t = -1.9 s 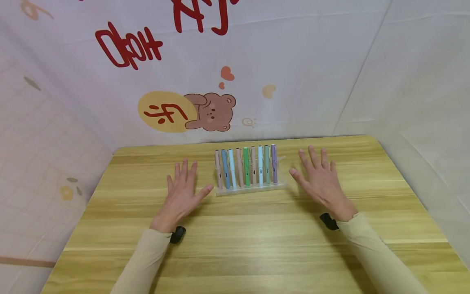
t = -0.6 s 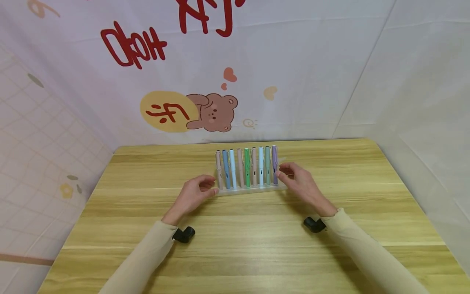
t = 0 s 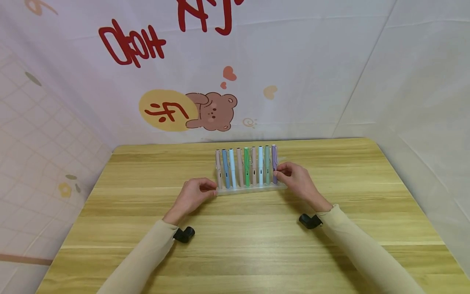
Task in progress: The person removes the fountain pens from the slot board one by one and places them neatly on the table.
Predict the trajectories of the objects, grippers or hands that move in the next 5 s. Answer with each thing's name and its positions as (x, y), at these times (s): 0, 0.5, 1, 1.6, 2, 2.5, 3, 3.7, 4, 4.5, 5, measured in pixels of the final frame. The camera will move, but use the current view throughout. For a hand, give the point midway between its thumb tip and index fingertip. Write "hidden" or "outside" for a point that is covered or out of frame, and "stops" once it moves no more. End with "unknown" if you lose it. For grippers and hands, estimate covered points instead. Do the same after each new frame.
purple fountain pen: (275, 164) (276, 161) (283, 154) (295, 153) (301, 158) (302, 169) (303, 175) (304, 177) (304, 178) (304, 180) (309, 180)
right hand: (276, 173) (277, 169) (283, 162) (294, 163) (300, 168) (302, 176) (302, 181) (300, 183) stops

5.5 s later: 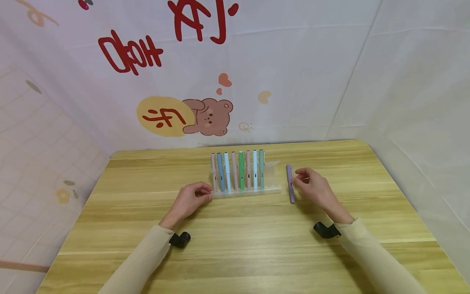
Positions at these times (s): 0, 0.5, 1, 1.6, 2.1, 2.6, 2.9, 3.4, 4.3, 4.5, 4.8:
sage green fountain pen: (262, 169) (262, 169) (262, 169) (262, 169) (262, 169) (264, 166) (266, 164) (273, 158) (286, 157) (288, 158) (293, 161)
right hand: (295, 177) (280, 176) (267, 176) (263, 174) (263, 175) (265, 171) (267, 168) (273, 163) (286, 162) (288, 163) (293, 166)

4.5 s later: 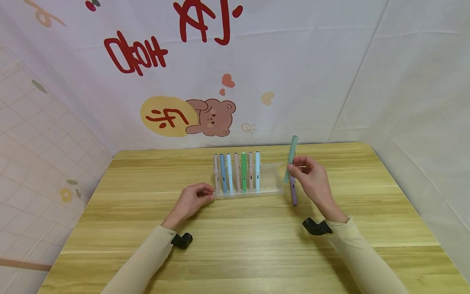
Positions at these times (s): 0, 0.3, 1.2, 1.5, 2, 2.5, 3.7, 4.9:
sage green fountain pen: (290, 159) (295, 163) (305, 170) (305, 172) (304, 177) (303, 182) (302, 187) (293, 180)
right hand: (291, 165) (295, 167) (305, 172) (306, 174) (304, 180) (303, 186) (301, 189) (303, 183)

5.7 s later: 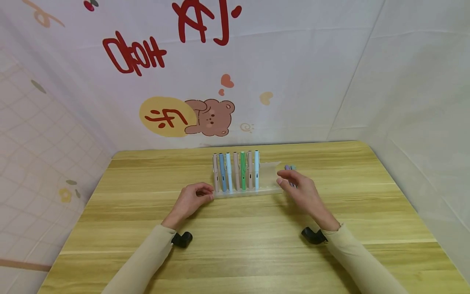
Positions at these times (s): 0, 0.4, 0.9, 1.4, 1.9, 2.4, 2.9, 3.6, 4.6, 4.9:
light blue fountain pen: (257, 170) (257, 170) (257, 170) (257, 170) (256, 170) (258, 169) (260, 165) (271, 162) (301, 168) (306, 169)
right hand: (279, 177) (266, 177) (259, 176) (258, 176) (257, 175) (258, 174) (261, 169) (273, 167) (303, 172) (309, 172)

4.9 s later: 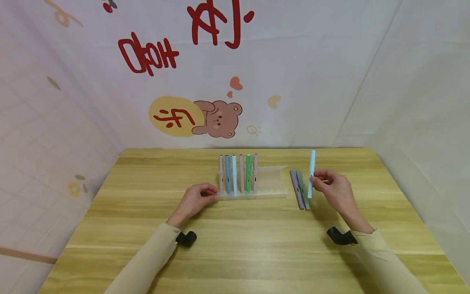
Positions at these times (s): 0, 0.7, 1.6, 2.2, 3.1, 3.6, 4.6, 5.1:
light blue fountain pen: (311, 174) (313, 186) (311, 189) stops
right hand: (314, 177) (314, 189) (312, 192) (311, 193) (311, 192) (313, 191) (306, 179) (277, 180)

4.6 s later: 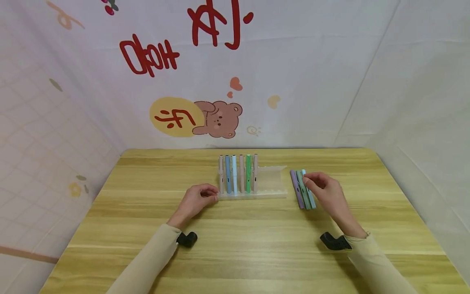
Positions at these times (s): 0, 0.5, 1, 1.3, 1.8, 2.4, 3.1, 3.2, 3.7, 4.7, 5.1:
beige pink fountain pen: (256, 173) (256, 173) (256, 173) (256, 173) (255, 173) (257, 171) (258, 169) (259, 168) (265, 168) (288, 170) (295, 172)
right hand: (306, 179) (277, 180) (262, 178) (257, 179) (255, 180) (256, 177) (257, 174) (258, 173) (264, 173) (288, 175) (295, 176)

